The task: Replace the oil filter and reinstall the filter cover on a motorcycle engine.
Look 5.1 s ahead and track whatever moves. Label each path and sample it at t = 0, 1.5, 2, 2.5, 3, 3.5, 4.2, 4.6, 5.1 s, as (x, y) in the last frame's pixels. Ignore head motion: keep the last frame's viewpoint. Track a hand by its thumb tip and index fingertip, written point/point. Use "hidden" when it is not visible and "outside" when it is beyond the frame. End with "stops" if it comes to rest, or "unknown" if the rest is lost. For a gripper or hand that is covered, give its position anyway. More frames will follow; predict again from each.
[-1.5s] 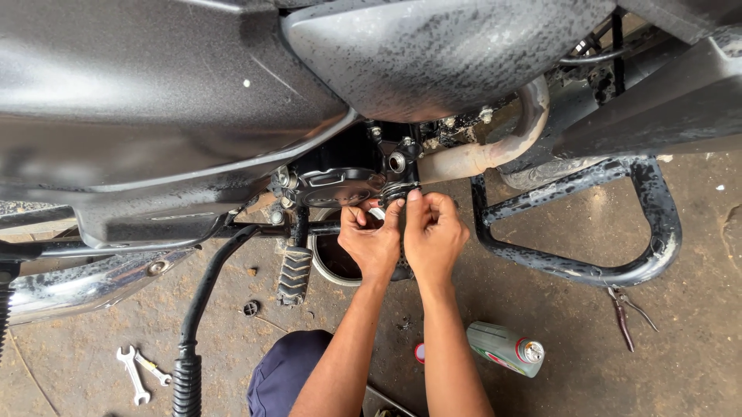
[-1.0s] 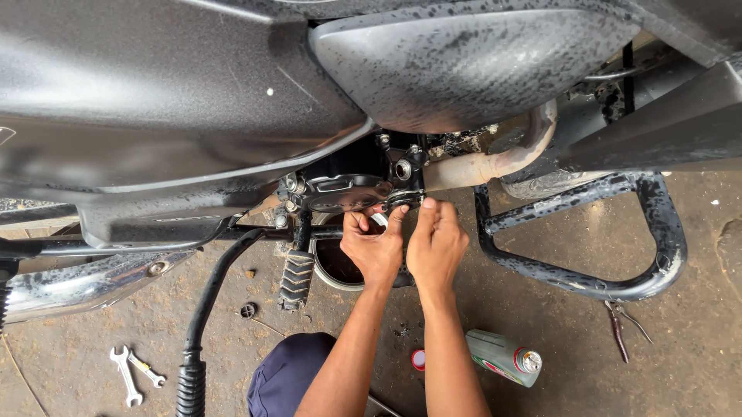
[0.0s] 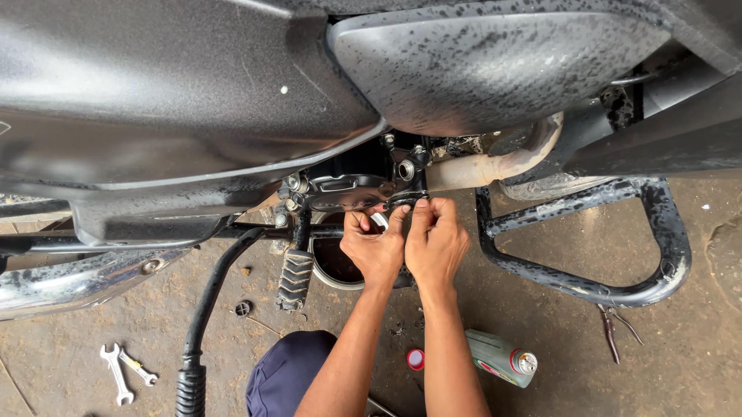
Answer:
round black oil filter cover: (406, 200) (404, 204) (403, 196) (408, 193) (397, 183) hidden hidden (395, 180) (394, 182)
small silver bolt: hidden hidden (432, 319) (422, 298) hidden hidden hidden hidden hidden
left hand: (402, 205)/(374, 228) (403, 209)/(377, 227) (402, 202)/(375, 221) (406, 201)/(374, 223) (386, 198)/(363, 214) (386, 193)/(364, 210) (385, 195)/(368, 208) (387, 196)/(370, 205) (383, 199)/(372, 200)
right hand: (424, 201)/(424, 211) (426, 308)/(429, 303) (424, 323)/(428, 320) (427, 322)/(430, 310) (385, 215)/(377, 205) (386, 215)/(369, 197) (374, 204)/(374, 197) (375, 200)/(380, 196) (377, 197)/(387, 199)

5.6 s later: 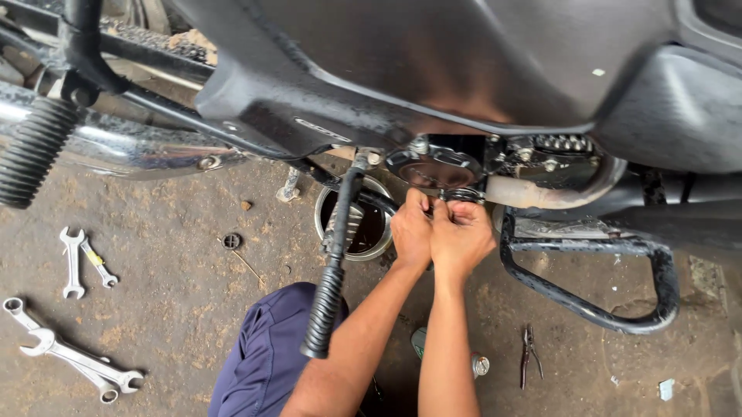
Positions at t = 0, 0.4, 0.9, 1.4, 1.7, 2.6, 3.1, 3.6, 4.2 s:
round black oil filter cover: (463, 195) (451, 196) (453, 195) (452, 197) (452, 199) (451, 198) stops
left hand: (439, 202)/(422, 207) (449, 199)/(423, 212) (449, 204)/(438, 209) stops
right hand: (441, 200)/(451, 208) (458, 201)/(455, 211) (461, 197)/(455, 197) stops

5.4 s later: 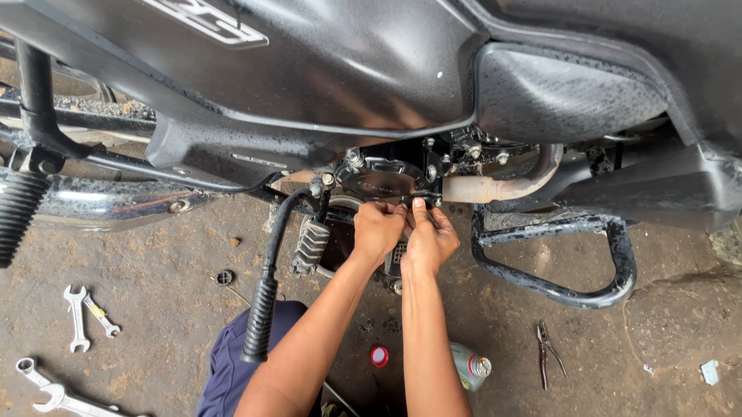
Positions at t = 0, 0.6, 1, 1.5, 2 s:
small silver bolt: (402, 203) (395, 205) (403, 218) stops
dirty olive rag: (333, 410) (333, 410) outside (401, 406) (374, 347)
left hand: (404, 207)/(401, 216) (409, 213)/(401, 214) (435, 382)/(427, 362) (410, 405)/(415, 396) (390, 343)/(370, 331)
right hand: (420, 200)/(422, 203) (392, 356)/(405, 341) outside (394, 403)/(389, 401) (363, 402)/(368, 401)

